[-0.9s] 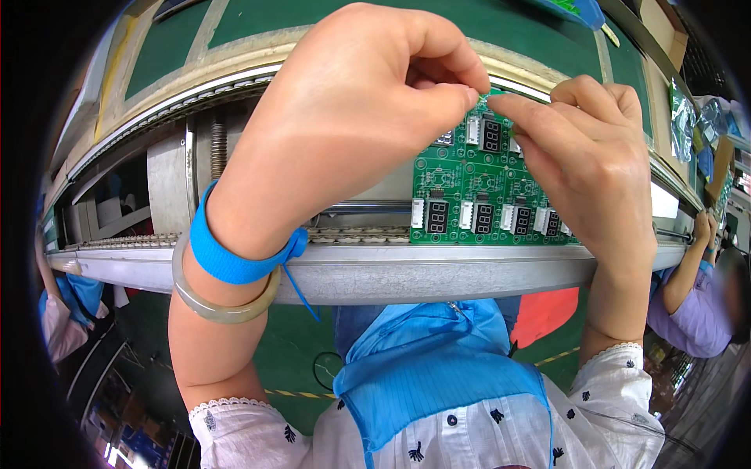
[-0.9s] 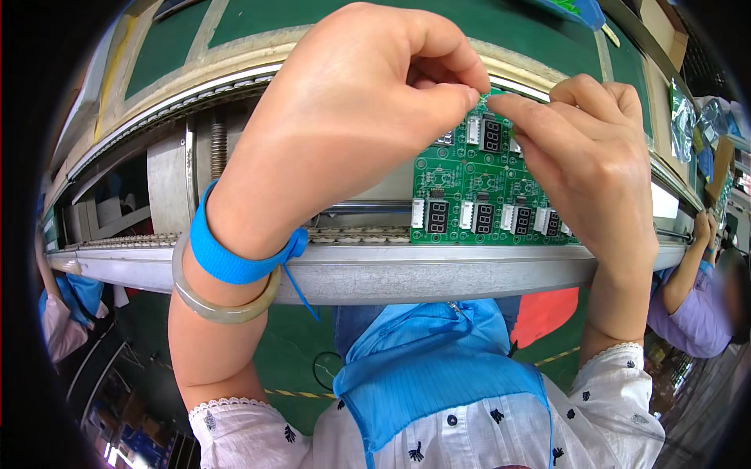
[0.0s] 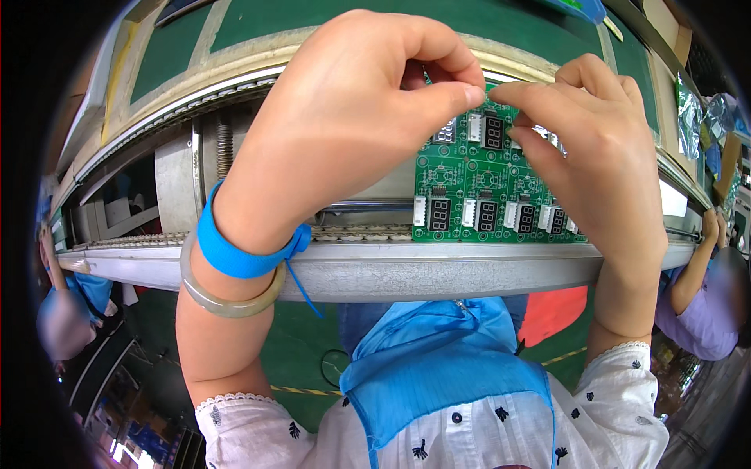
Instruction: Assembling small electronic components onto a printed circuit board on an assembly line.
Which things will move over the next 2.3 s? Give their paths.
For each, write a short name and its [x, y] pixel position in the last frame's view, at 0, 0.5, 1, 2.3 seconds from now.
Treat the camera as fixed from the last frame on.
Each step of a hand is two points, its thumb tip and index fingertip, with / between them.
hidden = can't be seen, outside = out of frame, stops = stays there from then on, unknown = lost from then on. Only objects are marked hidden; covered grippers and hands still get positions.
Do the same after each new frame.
left hand: [461, 94]/[455, 90] [443, 102]/[447, 92] [447, 117]/[450, 110] [481, 36]/[484, 28]
right hand: [534, 133]/[503, 97] [556, 92]/[552, 65] [581, 93]/[573, 79] [605, 39]/[592, 33]

